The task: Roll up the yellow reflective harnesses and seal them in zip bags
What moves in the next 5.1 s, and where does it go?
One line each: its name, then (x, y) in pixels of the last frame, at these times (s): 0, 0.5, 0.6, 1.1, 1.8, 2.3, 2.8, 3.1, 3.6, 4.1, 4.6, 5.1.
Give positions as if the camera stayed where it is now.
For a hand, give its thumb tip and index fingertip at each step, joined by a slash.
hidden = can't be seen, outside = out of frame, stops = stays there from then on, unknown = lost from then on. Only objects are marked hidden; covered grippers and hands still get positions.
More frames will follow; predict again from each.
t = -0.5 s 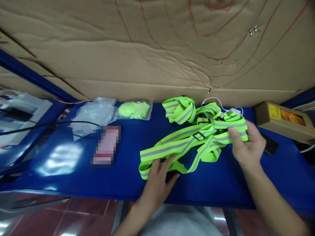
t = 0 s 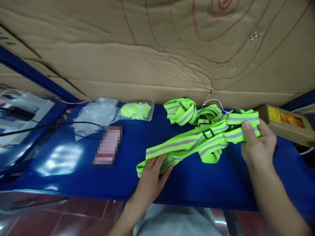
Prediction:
yellow reflective harness: (199, 141) (197, 143) (204, 146) (198, 182) (188, 178) (188, 178) (186, 176) (183, 172) (178, 167) (180, 170) (182, 164) (184, 165)
left hand: (169, 166)/(168, 152) (182, 207)/(184, 169) (205, 205)/(199, 135) (210, 197)/(229, 186) (194, 167)/(198, 157) (195, 179)/(197, 138) (198, 175)/(193, 146) (194, 162)/(186, 141) (181, 142)/(174, 123) (180, 140)/(181, 135) (177, 135)/(178, 132) (177, 137)/(176, 127)

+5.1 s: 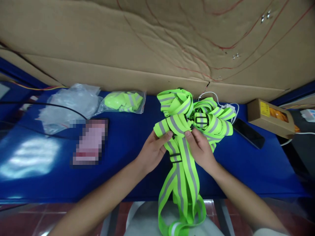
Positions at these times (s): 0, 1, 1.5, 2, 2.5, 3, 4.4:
yellow reflective harness: (181, 163) (183, 173) (181, 173) (179, 163) (182, 158) (178, 158) (175, 145)
left hand: (174, 132)/(172, 121) (183, 144)/(183, 137) (183, 149)/(178, 135) (173, 134)/(193, 148) (185, 146)/(188, 141) (170, 139)/(183, 148) (179, 141)/(176, 126)
right hand: (186, 133)/(187, 141) (188, 145)/(179, 129) (183, 145)/(179, 133) (194, 145)/(182, 142) (194, 145)/(190, 121) (192, 147)/(180, 139) (182, 142)/(187, 120)

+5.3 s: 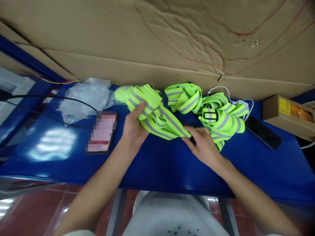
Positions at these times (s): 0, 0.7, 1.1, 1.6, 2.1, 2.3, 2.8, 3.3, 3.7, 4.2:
yellow reflective harness: (155, 115) (185, 148) (195, 138) (197, 136) (193, 137) (192, 137) (190, 139) (192, 144) (191, 140) (187, 148)
left hand: (146, 100)/(153, 97) (191, 145)/(185, 128) (192, 149)/(190, 128) (193, 151)/(195, 129) (183, 131)/(187, 120) (181, 129)/(181, 126) (178, 137)/(177, 138) (192, 153)/(193, 141) (199, 156)/(197, 141) (184, 156)/(189, 126)
right hand: (183, 138)/(180, 131) (185, 140)/(184, 128) (198, 132)/(202, 120) (205, 128)/(208, 116) (204, 123)/(198, 119) (202, 122)/(197, 117) (197, 127)/(196, 119) (193, 137)/(196, 124) (191, 139)/(197, 124) (194, 150)/(186, 142)

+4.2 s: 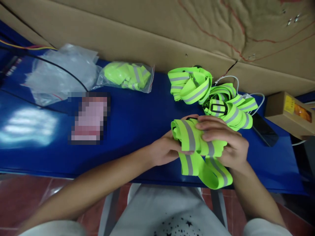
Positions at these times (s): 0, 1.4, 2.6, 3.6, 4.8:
yellow reflective harness: (197, 144) (183, 125) (195, 133) (195, 128) (195, 131)
left hand: (194, 153)/(198, 118) (192, 131)/(183, 106) (197, 176)/(207, 155) (199, 133)/(188, 116) (196, 132)/(187, 123)
right hand: (205, 147)/(200, 138) (214, 118)/(185, 120) (191, 139)/(186, 125) (205, 122)/(201, 109) (216, 118)/(206, 113)

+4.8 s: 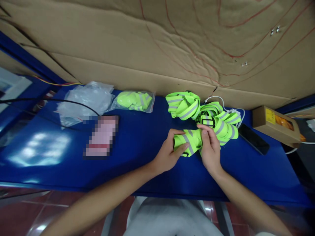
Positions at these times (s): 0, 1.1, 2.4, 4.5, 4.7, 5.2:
yellow reflective harness: (188, 142) (187, 141) (185, 148) (181, 144) (183, 142) (211, 139)
clear zip bag: hidden hidden hidden (85, 107) (82, 104) (166, 144)
left hand: (189, 143)/(182, 135) (188, 142)/(180, 130) (177, 133)/(179, 133) (82, 111)/(73, 113) (76, 100)/(71, 101) (185, 164)/(191, 131)
right hand: (204, 130)/(197, 127) (197, 130)/(194, 128) (190, 157)/(190, 136) (182, 141)/(182, 129) (185, 138)/(184, 127) (208, 132)/(210, 120)

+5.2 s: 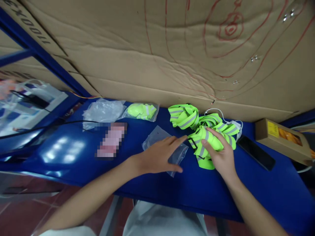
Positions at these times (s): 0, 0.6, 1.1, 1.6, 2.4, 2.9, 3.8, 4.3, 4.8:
yellow reflective harness: (206, 147) (199, 149) (192, 151) (190, 158) (188, 163) (187, 162) (183, 164) (182, 164) (184, 162)
clear zip bag: (165, 149) (161, 147) (159, 145) (158, 150) (159, 152) (159, 154) (160, 157) stops
left hand: (181, 171)/(188, 139) (179, 175)/(185, 138) (180, 166)/(185, 136) (181, 176)/(186, 137) (181, 171)/(185, 145) (184, 176)/(186, 147) (187, 183)/(186, 149) stops
right hand: (203, 140)/(206, 129) (198, 145)/(201, 134) (192, 147)/(195, 137) (187, 152)/(187, 146) (186, 156)/(183, 151) (183, 167)/(181, 155) (184, 166)/(178, 162) (185, 164)/(179, 156) (183, 159)/(183, 153)

